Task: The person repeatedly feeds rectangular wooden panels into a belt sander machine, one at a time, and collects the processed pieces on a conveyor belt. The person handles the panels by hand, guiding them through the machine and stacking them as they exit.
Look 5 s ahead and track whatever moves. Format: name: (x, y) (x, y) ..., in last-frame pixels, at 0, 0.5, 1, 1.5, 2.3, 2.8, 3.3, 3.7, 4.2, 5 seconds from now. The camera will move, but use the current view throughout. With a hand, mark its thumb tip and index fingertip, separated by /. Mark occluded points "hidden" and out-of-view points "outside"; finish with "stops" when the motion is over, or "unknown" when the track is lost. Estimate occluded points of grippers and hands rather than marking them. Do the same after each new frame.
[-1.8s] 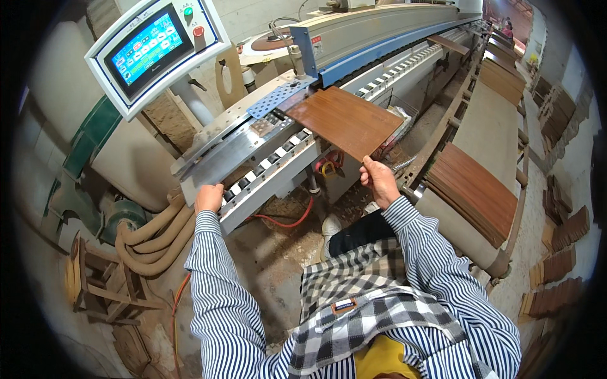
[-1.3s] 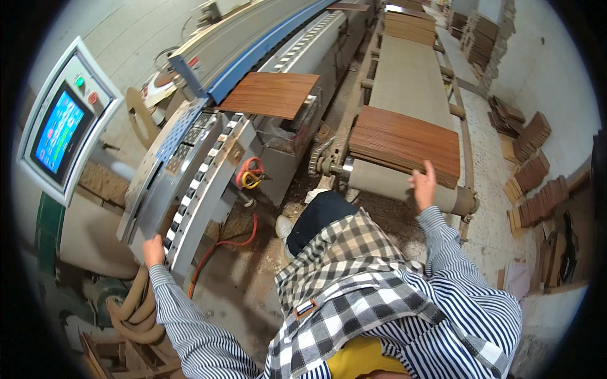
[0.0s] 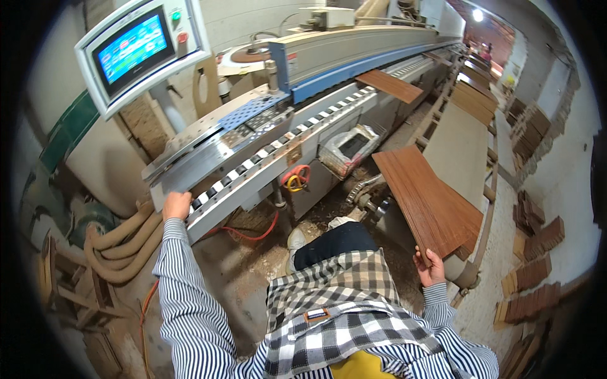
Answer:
brown wooden panel: (420, 201) (293, 174) (233, 182) (249, 169) (390, 102) stops
brown wooden panel: (465, 220) (465, 220) (465, 220) (465, 220) (465, 220) (439, 203) (427, 211) (416, 207) (292, 176) (234, 181)
right hand: (429, 251)/(424, 244) (339, 217)/(330, 212) (258, 239)/(245, 233) (274, 224)/(266, 219) (357, 173)/(348, 178) (468, 243)/(475, 246) (439, 261)/(437, 257) (429, 255)/(427, 249) (341, 217)/(336, 207) (264, 234)/(255, 230)

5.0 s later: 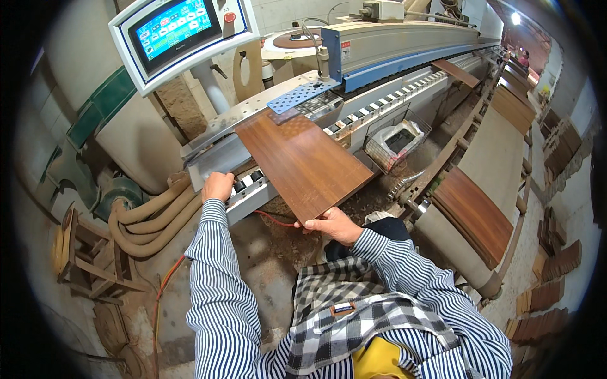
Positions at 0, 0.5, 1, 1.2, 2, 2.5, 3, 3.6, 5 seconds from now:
brown wooden panel: (303, 166) (339, 143) (448, 90) stops
brown wooden panel: (474, 213) (474, 213) (474, 213) (474, 213) (462, 213) (444, 194) (342, 160) (312, 161) (462, 84)
right hand: (308, 222)/(299, 216) (350, 188)/(344, 191) (416, 183)/(409, 181) (466, 231)/(477, 226) (465, 268)/(462, 266) (456, 255)/(452, 247) (361, 209)/(351, 204) (313, 215)/(301, 212) (473, 239)/(487, 239)

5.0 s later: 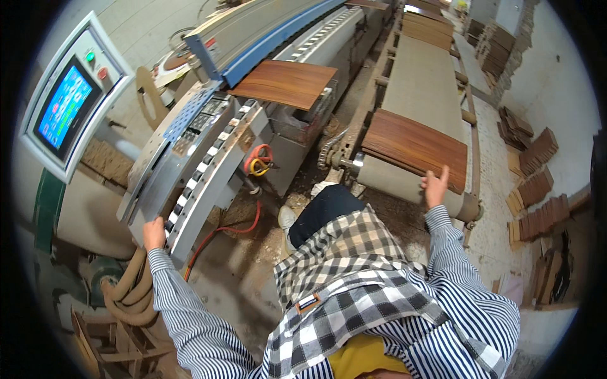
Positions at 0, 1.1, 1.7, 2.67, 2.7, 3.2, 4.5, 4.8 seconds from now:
brown wooden panel: (417, 147) (399, 156) (237, 166) (202, 173) (205, 171) (238, 128) (314, 42) (314, 42)
right hand: (430, 172)/(445, 166) (425, 198)/(424, 190) (303, 190)/(296, 179) (250, 214)/(245, 213) (252, 210)/(247, 211) (284, 156)/(284, 165) (431, 202)/(428, 203) (429, 188)/(428, 184)

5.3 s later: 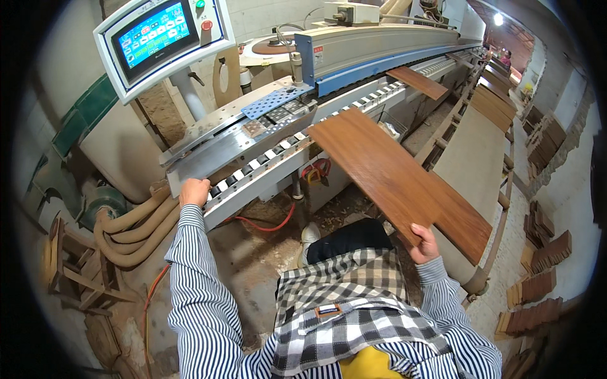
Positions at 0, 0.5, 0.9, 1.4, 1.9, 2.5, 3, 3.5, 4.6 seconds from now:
brown wooden panel: (375, 171) (268, 173) (265, 172) (297, 151) (341, 128) (412, 95) stops
brown wooden panel: (462, 218) (462, 218) (462, 218) (462, 218) (462, 218) (451, 213) (447, 214) (438, 214) (271, 171)
right hand: (415, 226)/(411, 215) (295, 229)/(284, 218) (280, 231)/(273, 223) (315, 200)/(311, 204) (362, 165)/(357, 177) (473, 252)/(480, 253) (463, 261)/(464, 261) (437, 259)/(436, 255) (280, 229)/(272, 224)

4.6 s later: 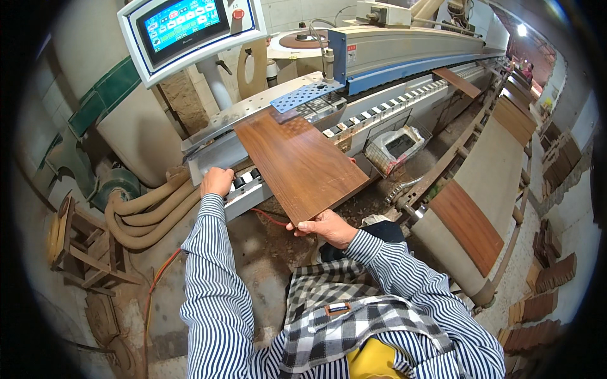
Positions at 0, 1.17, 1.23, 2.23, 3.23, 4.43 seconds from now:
brown wooden panel: (300, 166) (376, 125) stops
brown wooden panel: (467, 226) (467, 226) (467, 226) (454, 214) (357, 165) (334, 145)
right hand: (301, 224)/(292, 219) (401, 169)/(392, 174) (411, 176)/(403, 178) (460, 262)/(455, 262) (385, 218)/(380, 202) (336, 199)/(331, 204)

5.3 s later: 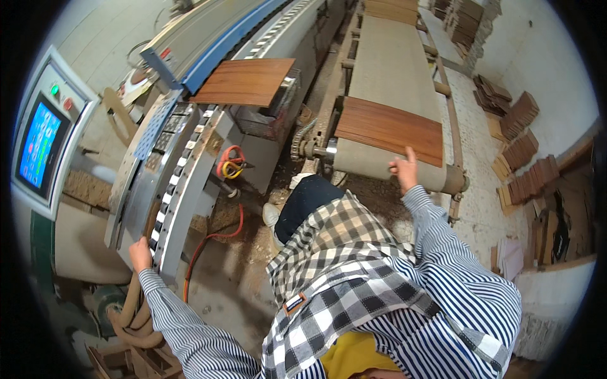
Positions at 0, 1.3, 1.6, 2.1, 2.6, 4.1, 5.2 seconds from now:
brown wooden panel: (390, 130) (332, 122) (236, 147) (193, 188) (203, 171) (247, 73) (247, 73)
left hand: (142, 239)/(143, 247) (147, 238)/(149, 243) (148, 239)/(151, 243) (149, 239)/(153, 244) (149, 239)/(154, 243) (136, 254)/(135, 268) (139, 258)/(139, 271)
right hand: (395, 157)/(405, 147) (387, 168)/(380, 155) (293, 172)/(285, 163) (220, 248)/(211, 243) (227, 223)/(222, 221) (333, 186)/(331, 193) (324, 184)/(323, 184)

